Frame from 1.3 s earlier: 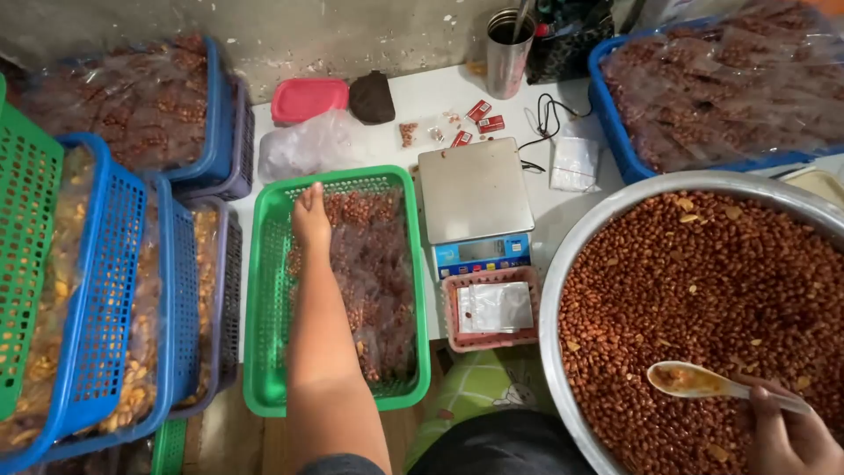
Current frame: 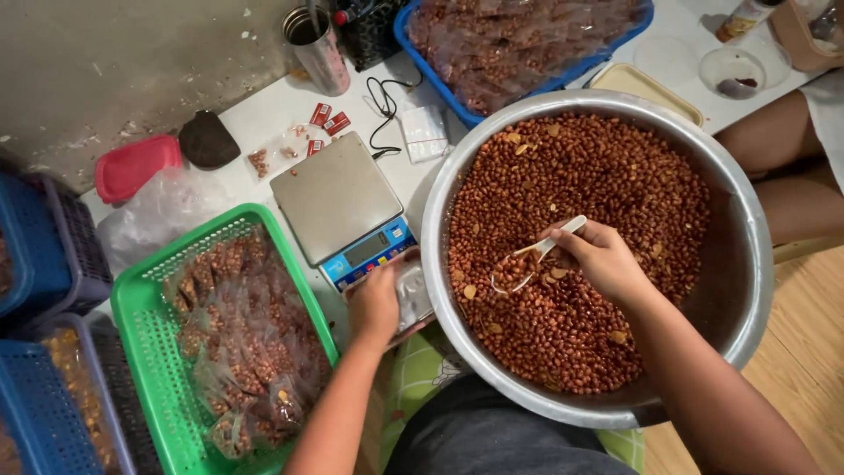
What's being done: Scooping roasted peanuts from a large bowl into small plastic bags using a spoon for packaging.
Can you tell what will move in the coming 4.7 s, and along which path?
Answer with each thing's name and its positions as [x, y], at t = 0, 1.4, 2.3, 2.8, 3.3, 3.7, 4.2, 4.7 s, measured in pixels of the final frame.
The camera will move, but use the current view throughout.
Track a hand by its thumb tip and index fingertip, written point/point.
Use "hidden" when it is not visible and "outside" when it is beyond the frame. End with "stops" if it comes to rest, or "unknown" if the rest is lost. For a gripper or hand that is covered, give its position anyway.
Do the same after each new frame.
white plastic spoon: [534, 256] [565, 228] [550, 277] [561, 257] [547, 285] [554, 274] [557, 263] [541, 263]
small clear plastic bag: [406, 284] [498, 281] [359, 219] [346, 215] stops
small clear plastic bag: hidden hidden hidden hidden [397, 287] [405, 286] [462, 305] [517, 293]
left hand: [400, 281]/[398, 268] [509, 283]/[496, 277] [379, 228]/[358, 195] [410, 312]/[402, 284] [413, 327]/[410, 291] [400, 295]/[407, 279] [464, 289]/[467, 291] [524, 308]/[520, 274]
right hand: [554, 233]/[543, 236] [599, 208]/[584, 203] [569, 259]/[562, 265] [589, 237]/[576, 239] [573, 264]/[563, 268] [583, 255]/[572, 255] [587, 246]/[569, 248] [565, 269]/[551, 263]

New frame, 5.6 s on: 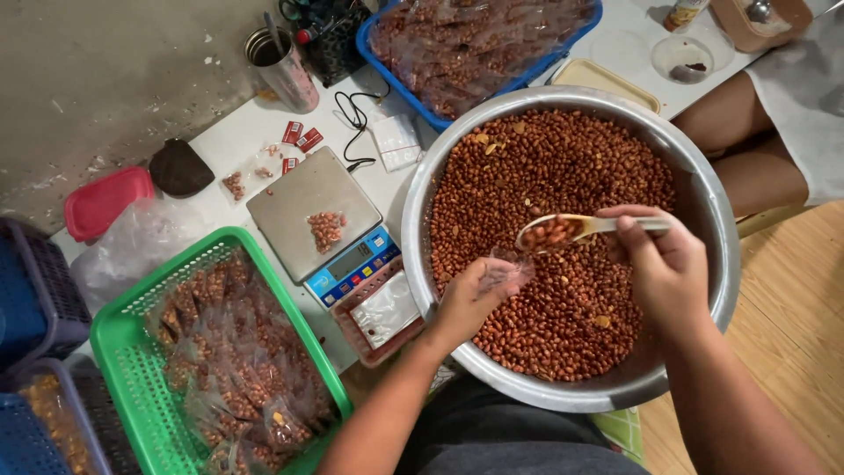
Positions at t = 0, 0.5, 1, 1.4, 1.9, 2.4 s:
white plastic spoon: [580, 228] [575, 242] [562, 268] [571, 252] [571, 243] [569, 260]
small clear plastic bag: [327, 230] [327, 230] [318, 228] [496, 293] [496, 302] hidden
small clear plastic bag: [508, 273] [439, 250] [362, 230] [299, 214] stops
left hand: [517, 287]/[515, 272] [435, 272]/[457, 249] [331, 220]/[338, 219] [497, 308]/[503, 264] [484, 288]/[498, 282] [311, 220]/[307, 202]
right hand: [621, 219]/[604, 216] [604, 247]/[594, 238] [594, 256]/[581, 257] [608, 246]/[593, 242] [614, 235]/[600, 229] [606, 250]/[595, 245]

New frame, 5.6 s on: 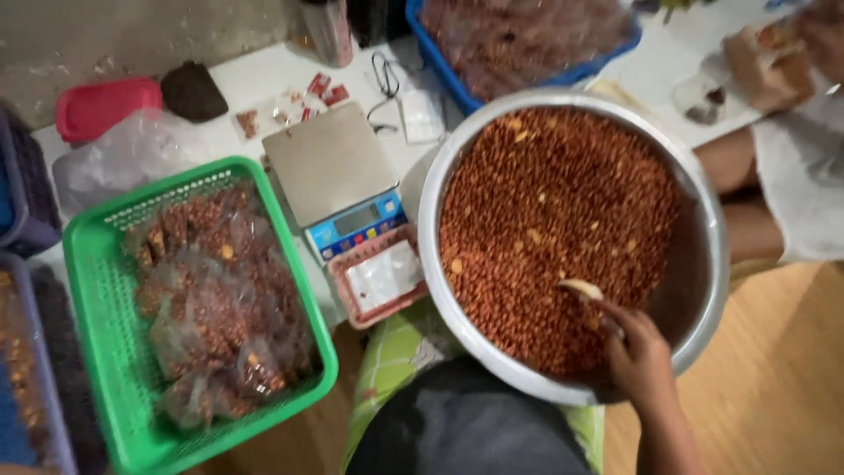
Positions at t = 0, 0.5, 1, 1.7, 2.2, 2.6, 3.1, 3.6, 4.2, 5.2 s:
white plastic spoon: [587, 293] [575, 298] [614, 289] [570, 300] [552, 284] [561, 278] [594, 244] [580, 230] [556, 293] [568, 274]
small clear plastic bag: hidden hidden hidden [386, 284] [378, 277] [425, 277] [520, 290] [516, 286] [337, 205] [337, 205]
right hand: [609, 333]/[597, 304] [579, 322]/[578, 301] [634, 292]/[627, 279] [593, 288]/[581, 289] [577, 272]/[565, 274] [589, 266]/[574, 267] [627, 236]/[610, 230] [605, 240]/[591, 237] [578, 284]/[567, 283] [591, 263]/[577, 261]

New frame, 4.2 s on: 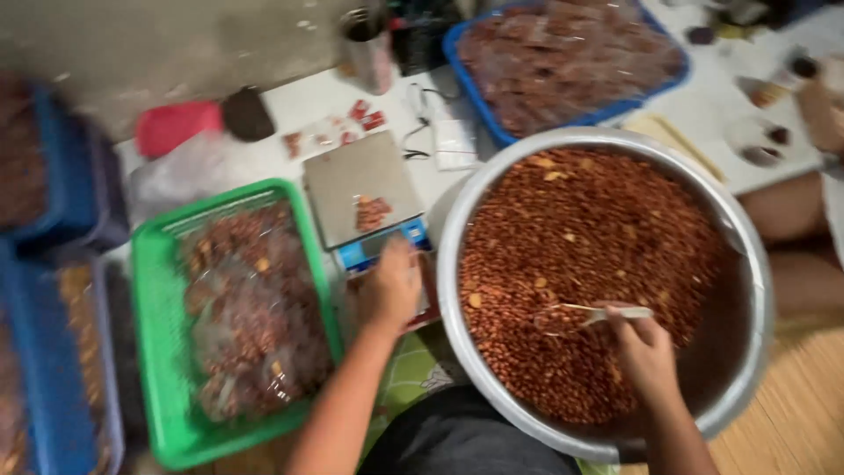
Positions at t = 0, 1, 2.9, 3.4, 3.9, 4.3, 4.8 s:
white plastic spoon: [587, 317] [598, 300] hidden [581, 309] [586, 314] [590, 306] [589, 294]
small clear plastic bag: [371, 211] [371, 211] [249, 247] hidden hidden hidden hidden
small clear plastic bag: hidden [523, 311] [358, 188] stops
small clear plastic bag: hidden hidden hidden hidden [405, 291] [417, 292] [500, 306]
left hand: [407, 265]/[402, 251] [501, 297]/[504, 307] [272, 262]/[252, 238] [412, 310]/[417, 295] [409, 308]/[417, 290] [416, 264]/[409, 273] [510, 300]/[514, 307]
right hand: [611, 310]/[600, 308] [624, 292]/[609, 288] unknown

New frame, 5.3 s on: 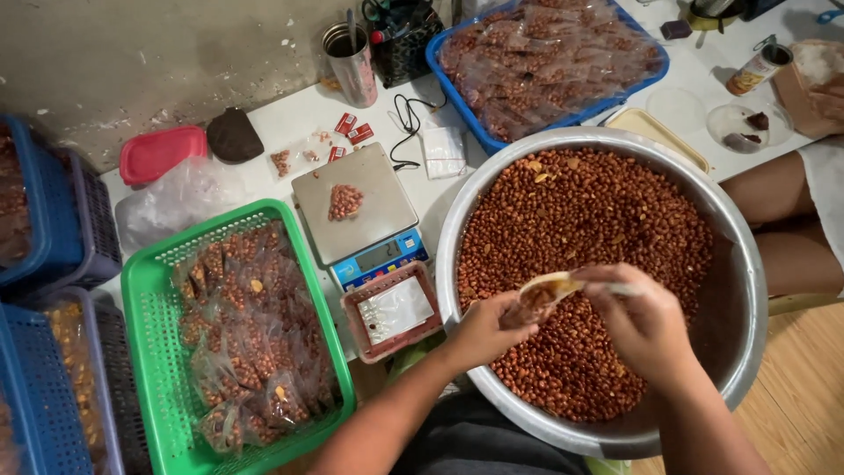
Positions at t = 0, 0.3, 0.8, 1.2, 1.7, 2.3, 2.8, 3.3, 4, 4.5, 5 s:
white plastic spoon: [564, 285] [588, 269] [619, 284] [624, 290] [635, 303] [623, 303] [614, 296] [614, 289] hidden hidden [604, 339]
small clear plastic bag: [346, 201] [346, 201] [344, 189] [477, 274] [514, 322] [335, 209] [333, 205] [333, 205] [326, 231] hidden hidden
small clear plastic bag: [525, 310] [518, 315] [415, 263] [343, 226] [343, 226] [362, 224] [521, 313] [519, 320] [325, 229] hidden hidden
left hand: [535, 330]/[538, 307] [516, 316]/[526, 312] [383, 217]/[355, 183] [461, 255]/[475, 249] [506, 285]/[538, 294] [385, 227]/[375, 214] [521, 324]/[540, 289] [521, 314]/[532, 311] [315, 223]/[299, 210] [194, 275]/[206, 270] [397, 315]/[373, 298]
right hand: [596, 289]/[582, 280] [619, 262]/[603, 257] [651, 276]/[639, 274] [655, 285]/[645, 279] [667, 295]/[654, 290] [656, 297]/[645, 290] [648, 297]/[635, 289] [647, 297]/[642, 286] unknown

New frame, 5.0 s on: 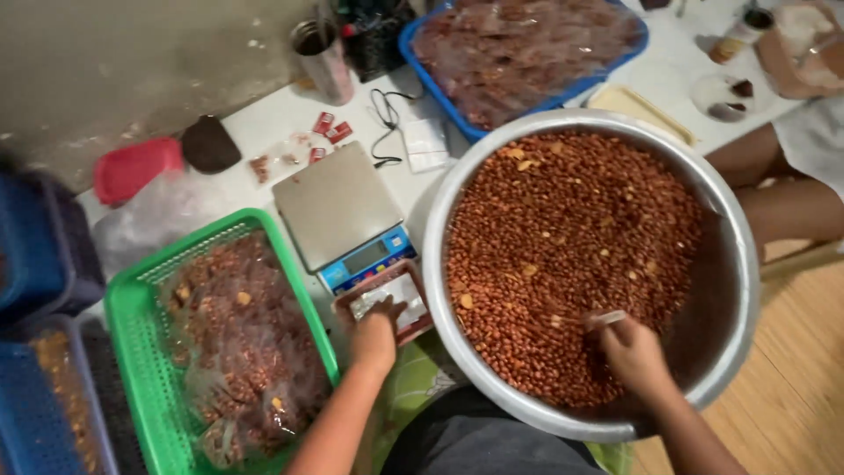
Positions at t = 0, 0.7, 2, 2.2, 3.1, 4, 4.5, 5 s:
white plastic spoon: [596, 322] [574, 302] [590, 242] [581, 276] [556, 291] [574, 253] [569, 255] [551, 290]
small clear plastic bag: [393, 303] [346, 281] [502, 325] [379, 221] [342, 223] [342, 223] [342, 223] [348, 221]
small clear plastic bag: hidden hidden hidden hidden hidden [511, 300] [510, 313] [322, 213]
left hand: [388, 314]/[362, 299] [357, 276]/[359, 254] [508, 290]/[522, 290] [383, 216]/[388, 213] [370, 276]/[377, 265] [515, 314]/[514, 307] [512, 317]/[519, 296] [351, 218]/[341, 202]
right hand: [605, 324]/[591, 320] [600, 290]/[585, 291] [623, 234]/[610, 234] [593, 280]/[581, 284] [582, 281]/[568, 280] [601, 251]/[585, 249] [602, 242]/[583, 241] [573, 284]/[567, 284]

